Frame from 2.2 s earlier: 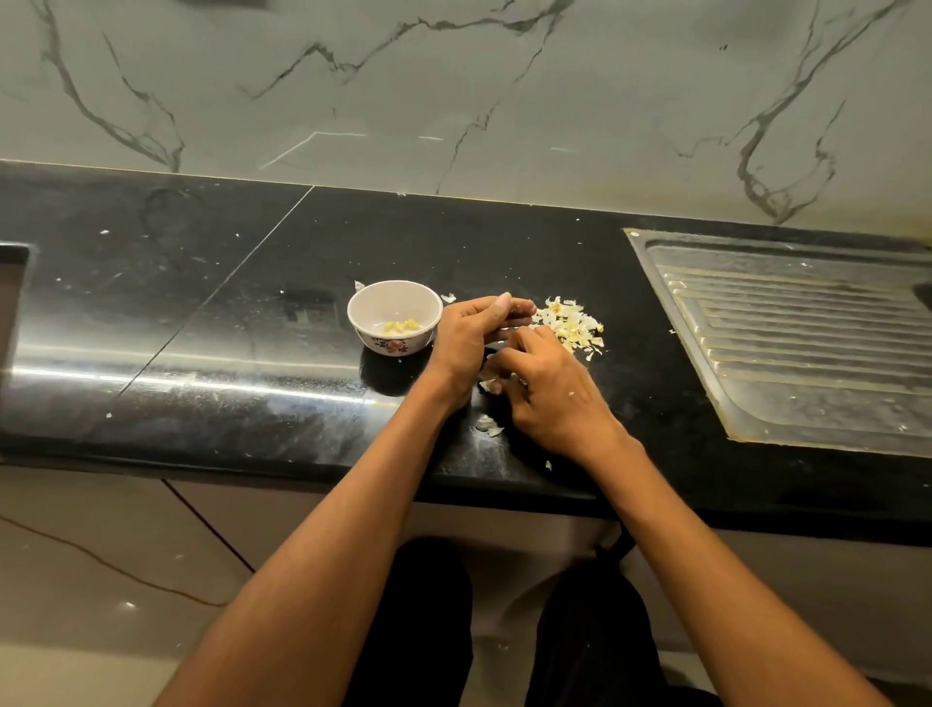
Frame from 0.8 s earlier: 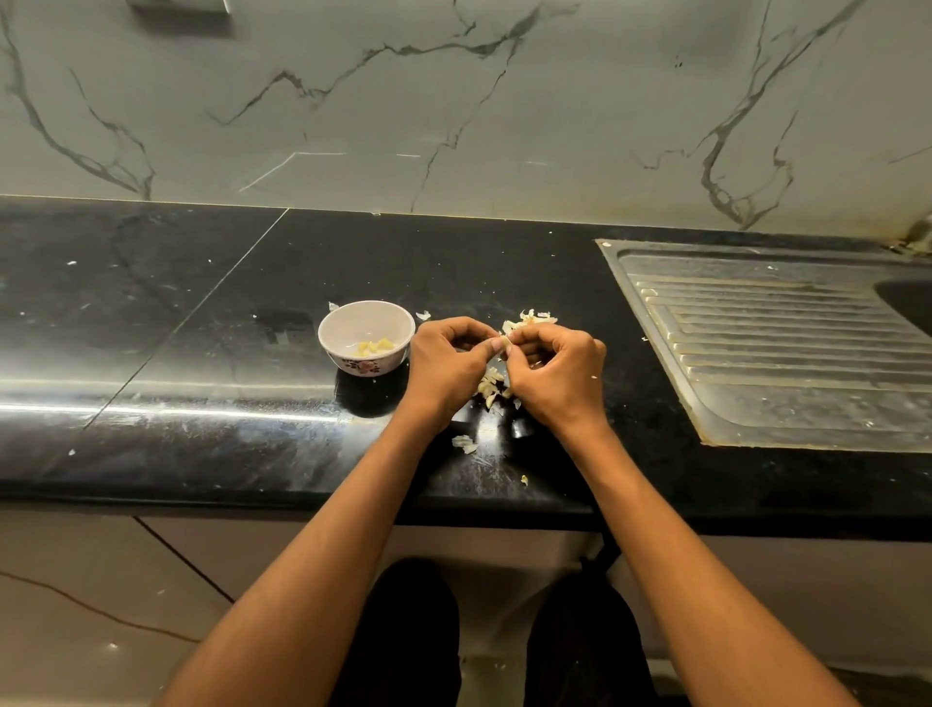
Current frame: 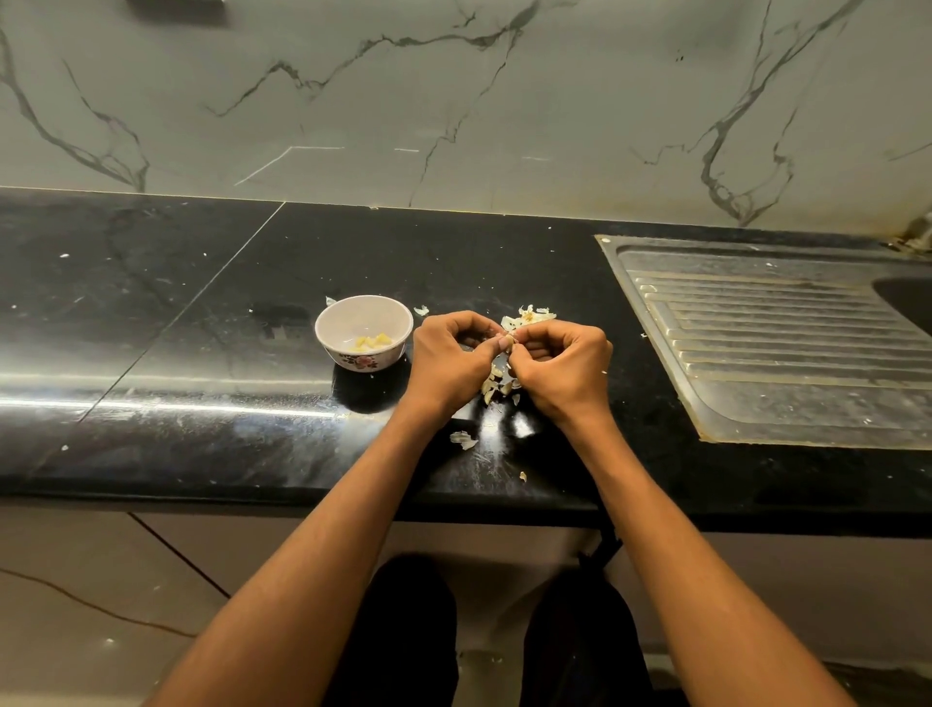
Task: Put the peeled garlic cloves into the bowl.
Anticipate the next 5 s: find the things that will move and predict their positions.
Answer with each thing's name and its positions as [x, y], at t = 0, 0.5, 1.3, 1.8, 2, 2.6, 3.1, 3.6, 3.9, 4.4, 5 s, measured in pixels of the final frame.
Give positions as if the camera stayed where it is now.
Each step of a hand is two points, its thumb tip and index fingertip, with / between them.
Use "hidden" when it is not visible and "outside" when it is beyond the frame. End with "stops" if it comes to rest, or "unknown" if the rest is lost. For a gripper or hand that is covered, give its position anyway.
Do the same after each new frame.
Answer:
garlic clove: [510, 338] [508, 333] [495, 316] [506, 322] [508, 323] [507, 323] [512, 325] [513, 325] [514, 323] [516, 323] [509, 321]
left hand: [505, 341]/[502, 340] [500, 335]/[500, 336] [492, 310]/[492, 320] [495, 322]/[498, 319] [497, 321]/[506, 319] [497, 317]/[501, 319] [501, 324]/[502, 324] [504, 324]/[507, 322] [507, 321]/[504, 311] [505, 323]/[511, 320] [496, 316]/[506, 315]
right hand: [509, 344]/[509, 338] [507, 338]/[511, 335] [528, 319]/[523, 312] [545, 318]/[534, 308] [544, 317]/[536, 306] [514, 331]/[509, 325] [518, 327]/[511, 322] [517, 326]/[511, 322] [520, 324]/[513, 321] [522, 324]/[515, 321] [527, 322]/[519, 326]

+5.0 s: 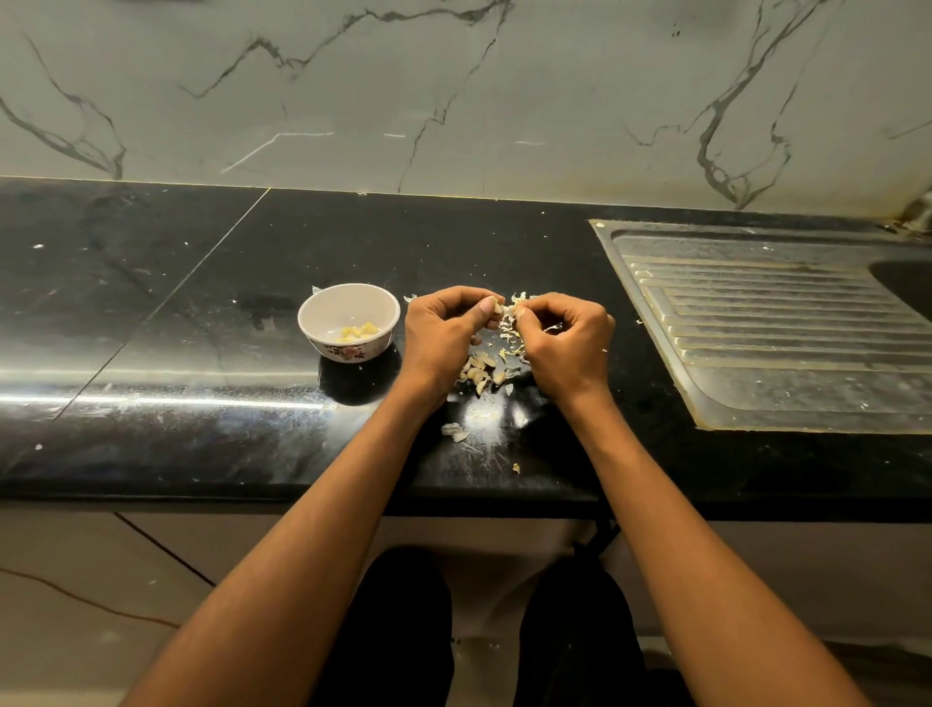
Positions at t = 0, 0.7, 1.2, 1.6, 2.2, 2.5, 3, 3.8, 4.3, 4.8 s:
right hand: [519, 310]/[512, 314] [504, 310]/[504, 307] [502, 310]/[511, 320] [501, 318]/[508, 328] [501, 315]/[503, 312] [507, 321]/[502, 322] [507, 316]/[503, 318] [509, 317]/[506, 318] [533, 302]/[529, 328] [512, 311]/[508, 302]

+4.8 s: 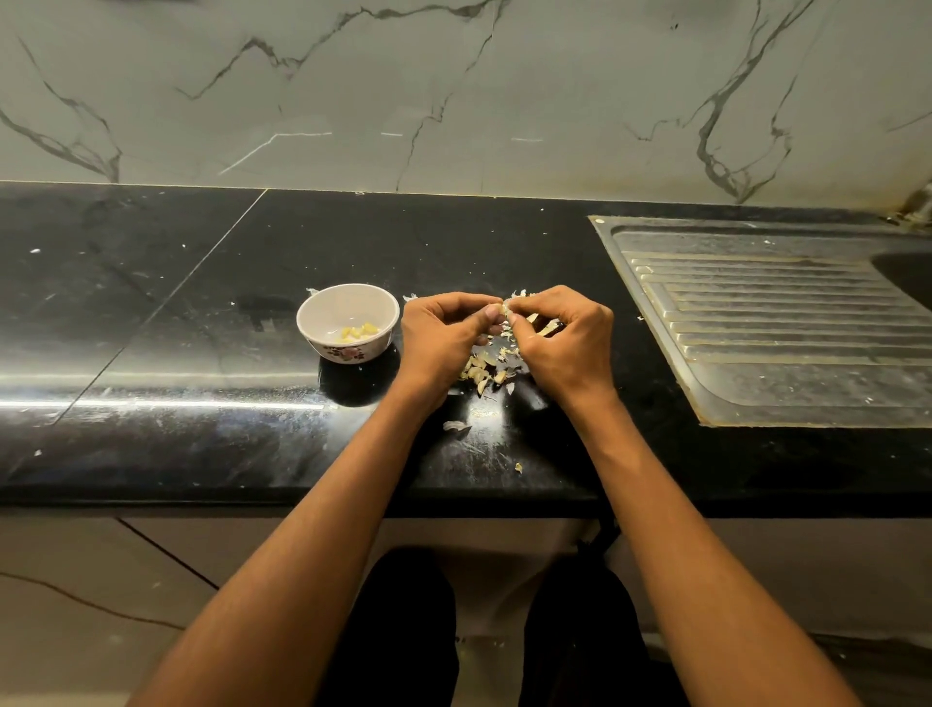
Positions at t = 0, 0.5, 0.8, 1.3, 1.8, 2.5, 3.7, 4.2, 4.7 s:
left hand: [495, 312]/[495, 306] [490, 312]/[495, 313] [494, 328]/[495, 318] [495, 327]/[495, 317] [497, 331]/[499, 320] [499, 319]/[499, 322] [489, 323]/[500, 321] stops
right hand: [512, 309]/[509, 300] [511, 324]/[506, 327] [510, 328]/[507, 336] [510, 322]/[504, 323] [511, 324]/[507, 332] [508, 319]/[509, 330] [511, 315]/[505, 321] [519, 314]/[511, 321] [520, 313]/[514, 322]

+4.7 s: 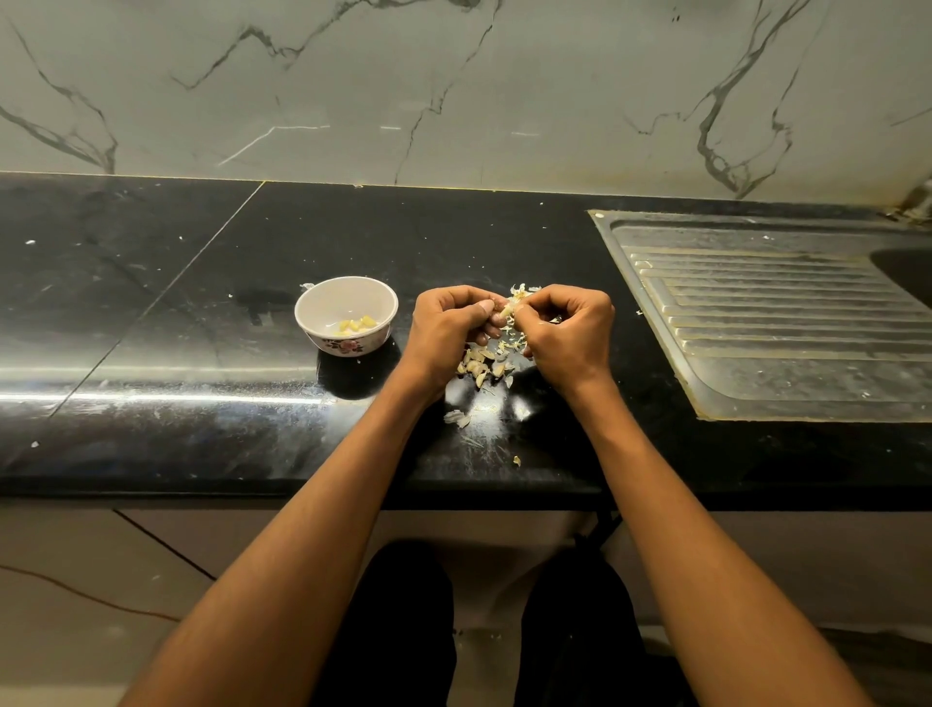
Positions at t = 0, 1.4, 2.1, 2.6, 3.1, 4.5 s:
left hand: [485, 311]/[503, 312] [493, 301]/[502, 310] [505, 309]/[502, 312] [509, 319]/[498, 314] stops
right hand: [519, 307]/[513, 316] [548, 314]/[551, 314] [536, 312]/[547, 316] [550, 294]/[551, 323] [526, 301]/[524, 306] [539, 301]/[531, 288]

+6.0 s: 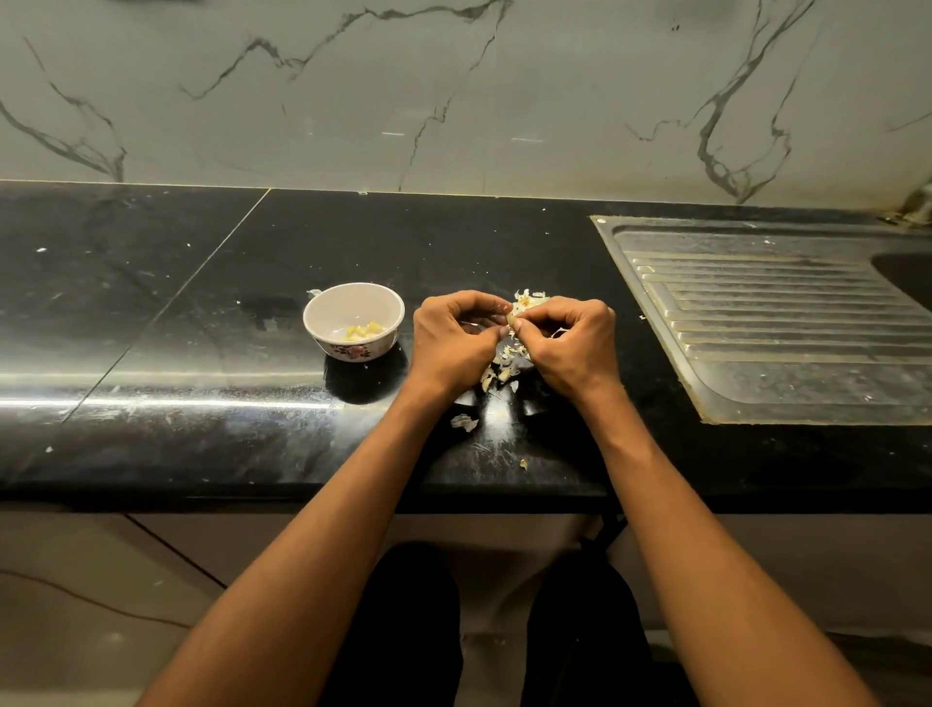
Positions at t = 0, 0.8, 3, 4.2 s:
left hand: [502, 331]/[504, 313] [503, 332]/[507, 315] [470, 339]/[450, 306] [466, 290]/[488, 296]
right hand: [516, 320]/[515, 318] [520, 324]/[515, 324] [395, 290]/[374, 267] [507, 369]/[499, 364]

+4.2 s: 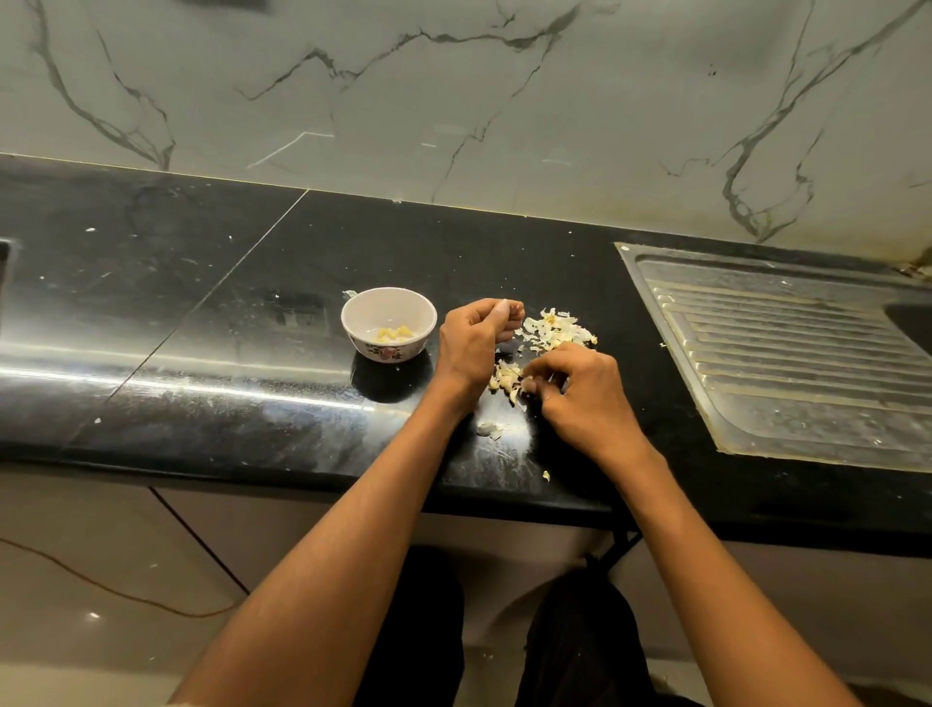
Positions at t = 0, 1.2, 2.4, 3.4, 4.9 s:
garlic clove: [524, 383] [533, 320] [527, 331] stops
left hand: [499, 304]/[519, 311] [529, 316]/[533, 323] [520, 320]/[527, 323] [526, 325]/[534, 324] [532, 321]/[527, 327]
right hand: [532, 383]/[525, 378] [532, 324]/[545, 329] [531, 338]/[530, 330] [538, 333]/[533, 329] [544, 338]/[539, 333]

